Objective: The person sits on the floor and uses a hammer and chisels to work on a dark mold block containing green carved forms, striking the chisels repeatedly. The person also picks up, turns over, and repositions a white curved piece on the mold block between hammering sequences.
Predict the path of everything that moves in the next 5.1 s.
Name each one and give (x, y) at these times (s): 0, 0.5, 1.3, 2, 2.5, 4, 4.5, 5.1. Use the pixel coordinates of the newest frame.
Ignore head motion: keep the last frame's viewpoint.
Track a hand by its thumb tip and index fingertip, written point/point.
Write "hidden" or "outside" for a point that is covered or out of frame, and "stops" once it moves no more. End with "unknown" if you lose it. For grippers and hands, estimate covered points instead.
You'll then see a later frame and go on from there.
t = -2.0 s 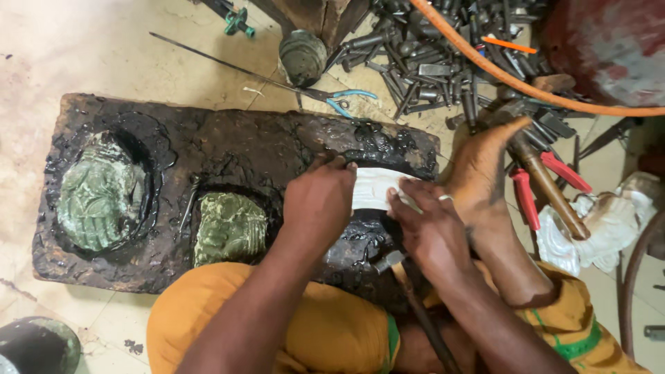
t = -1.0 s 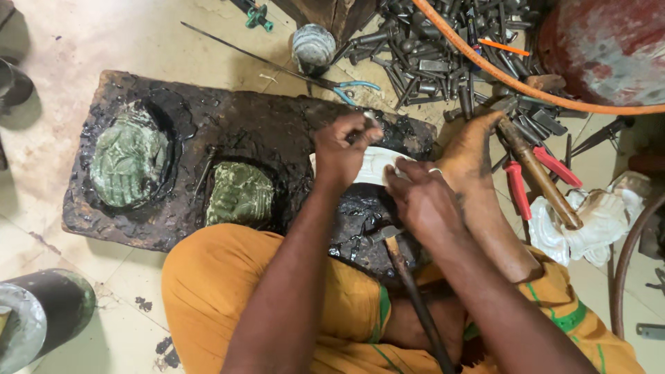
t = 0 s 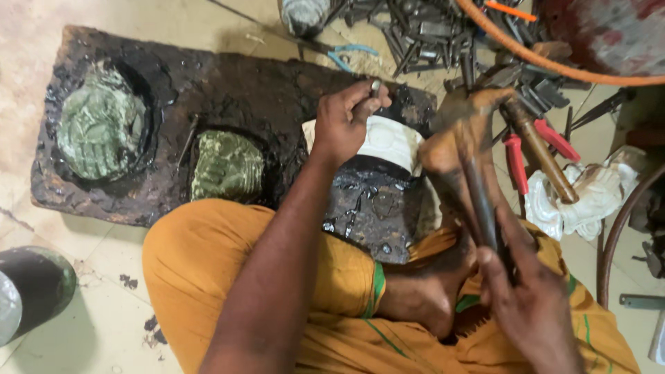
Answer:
small hammer with dark wooden handle: (478, 192) (434, 140) (498, 127) (484, 124) (449, 138) (454, 139) (439, 144) (457, 139)
short steel chisel: (373, 93) (371, 101) (378, 99) (378, 100) (377, 103) (368, 109) (361, 113) (361, 110)
left hand: (374, 101)/(382, 89) (376, 105)/(378, 94) (380, 106)/(382, 95) (376, 108)/(380, 96) (375, 110)/(378, 98) (371, 114)/(370, 112) (365, 114)/(364, 112) (366, 118)/(368, 112)
right hand: (484, 257)/(501, 215) (460, 196)/(472, 148) (484, 194)/(504, 153) (483, 189)/(501, 148) (462, 206)/(474, 166) (458, 200)/(466, 161) (449, 206)/(459, 166) (453, 198)/(461, 153)

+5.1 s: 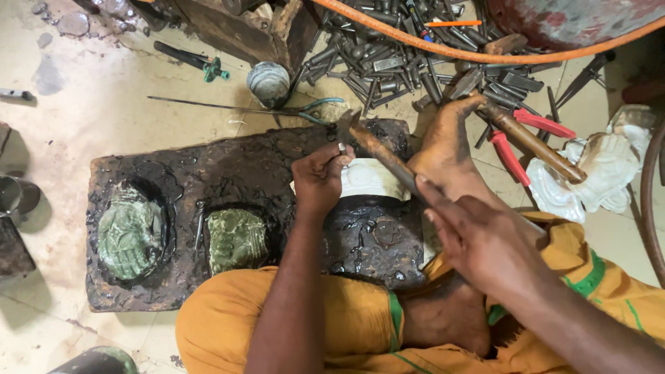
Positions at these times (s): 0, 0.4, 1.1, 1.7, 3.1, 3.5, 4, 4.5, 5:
small hammer with dark wooden handle: (400, 171) (398, 170) (427, 297) (413, 280) (413, 280) (413, 280) (414, 282) (487, 264) (453, 179)
short steel chisel: (341, 152) (341, 151) (275, 135) hidden hidden hidden hidden (363, 134) (375, 146)
left hand: (347, 157)/(347, 151) (345, 155)/(344, 152) (292, 139)/(292, 127) (336, 208)/(320, 160) (335, 215)/(320, 171) (341, 210)/(332, 162) (306, 150)/(305, 133) (370, 139)/(371, 131) (377, 153)/(378, 143)
right hand: (432, 215)/(423, 174) (432, 226)/(423, 185) (456, 335)/(451, 303) (441, 288)/(445, 274) (419, 171)/(439, 134) (423, 181)/(438, 148) (423, 306)/(431, 291) (490, 301)/(498, 267) (477, 227)/(488, 189)

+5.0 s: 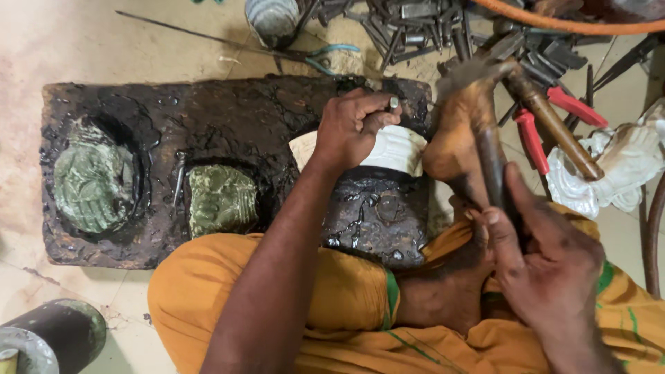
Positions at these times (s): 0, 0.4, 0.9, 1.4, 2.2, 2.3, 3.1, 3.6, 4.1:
small hammer with dark wooden handle: (490, 161) (465, 153) (455, 160) (603, 153) (458, 149) (500, 136) (476, 157) (494, 152) (461, 163)
short steel chisel: (391, 108) (392, 110) (394, 111) (392, 104) (390, 107) (377, 96) (392, 116) (385, 105) (395, 112)
left hand: (393, 117)/(395, 105) (392, 118)/(390, 108) (392, 111)/(392, 102) (395, 113)/(395, 99) (392, 112)/(391, 99) (385, 106)/(386, 95) (387, 121)/(394, 105) (383, 112)/(391, 100) (387, 120)/(396, 107)
right hand: (498, 216)/(520, 175) (469, 196)/(483, 157) (470, 195)/(486, 154) (550, 196)/(570, 166) (471, 198)/(485, 158) (500, 204)/(521, 164) (477, 206)/(491, 178) (501, 208)/(527, 179) (478, 203)/(492, 172)

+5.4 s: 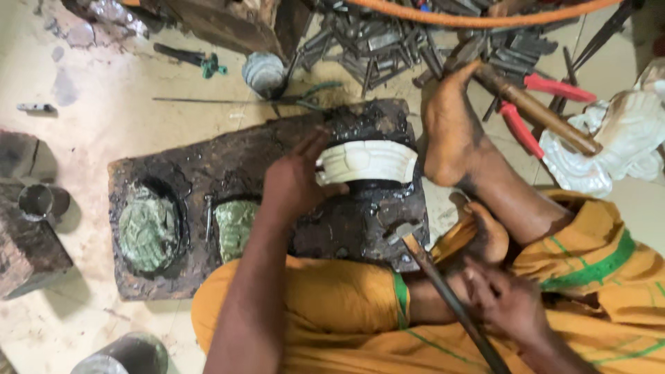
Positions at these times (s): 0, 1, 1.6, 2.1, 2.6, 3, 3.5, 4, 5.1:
white curved embossed piece: (366, 163) (354, 129) (371, 162) (370, 161) (368, 162) (360, 160) stops
small hammer with dark wooden handle: (449, 296) (449, 296) (449, 296) (449, 296) (449, 296) (449, 296) (435, 268) (487, 243) (417, 273)
short steel chisel: hidden hidden hidden hidden hidden hidden (296, 117) (341, 115) (268, 102)
left hand: (342, 192)/(326, 137) (337, 168)/(312, 117) (354, 193)/(345, 140) (357, 191)/(345, 140) (354, 192)/(346, 140) (346, 182)/(332, 132) (308, 124)/(307, 109) (351, 115)/(352, 106) (287, 92)/(278, 83)
right hand: (469, 276)/(466, 259) (457, 265)/(457, 255) (457, 264)/(456, 254) (458, 262)/(456, 253) (456, 263)/(455, 255) (455, 263)/(455, 254) (439, 289)/(446, 266) (498, 281)/(502, 252) (394, 177)/(375, 132)

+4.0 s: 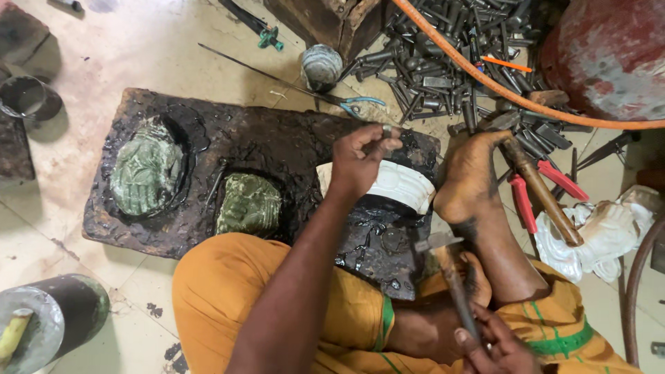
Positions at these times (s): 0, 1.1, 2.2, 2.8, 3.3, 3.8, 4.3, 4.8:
white curved embossed piece: (379, 181) (376, 181) (423, 138) (406, 132) stops
small hammer with dark wooden handle: (459, 297) (414, 307) stops
short steel chisel: (382, 136) (335, 99) (295, 86) (304, 90) (306, 92) (305, 90) stops
left hand: (392, 139)/(396, 132) (359, 97)/(353, 86) (307, 82)/(299, 76) (315, 88)/(307, 82) (314, 88)/(307, 81) (314, 87)/(306, 81) stops
right hand: (459, 335)/(468, 309) (407, 209)/(404, 162) (451, 163)/(458, 148) (444, 143)/(450, 132) (444, 148)/(450, 136) stops

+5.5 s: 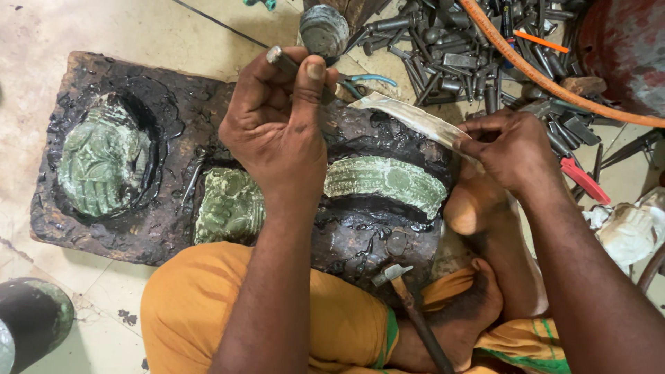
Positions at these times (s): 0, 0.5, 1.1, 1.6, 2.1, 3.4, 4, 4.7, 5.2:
white curved embossed piece: (414, 122) (413, 121) (409, 121) (390, 137) (391, 173) (383, 180) (450, 74) (384, 177) (382, 178)
short steel chisel: (299, 69) (300, 68) (303, 70) (327, 100) hidden (357, 107) (280, 62) (372, 127) (384, 136)
left hand: (311, 63)/(301, 54) (312, 63)/(303, 60) (312, 64)/(303, 56) (340, 99)/(334, 88) (360, 193)/(372, 147) (351, 112)/(359, 95) (291, 49)/(286, 49) (389, 131)/(387, 124) (396, 141)/(398, 131)
right hand: (459, 146)/(463, 130) (459, 148)/(463, 131) (455, 151)/(459, 135) (450, 167)/(451, 153) (424, 209)/(429, 192) (412, 209)/(422, 161) (482, 145)/(503, 95) (411, 212)/(416, 170) (404, 212)/(413, 176)

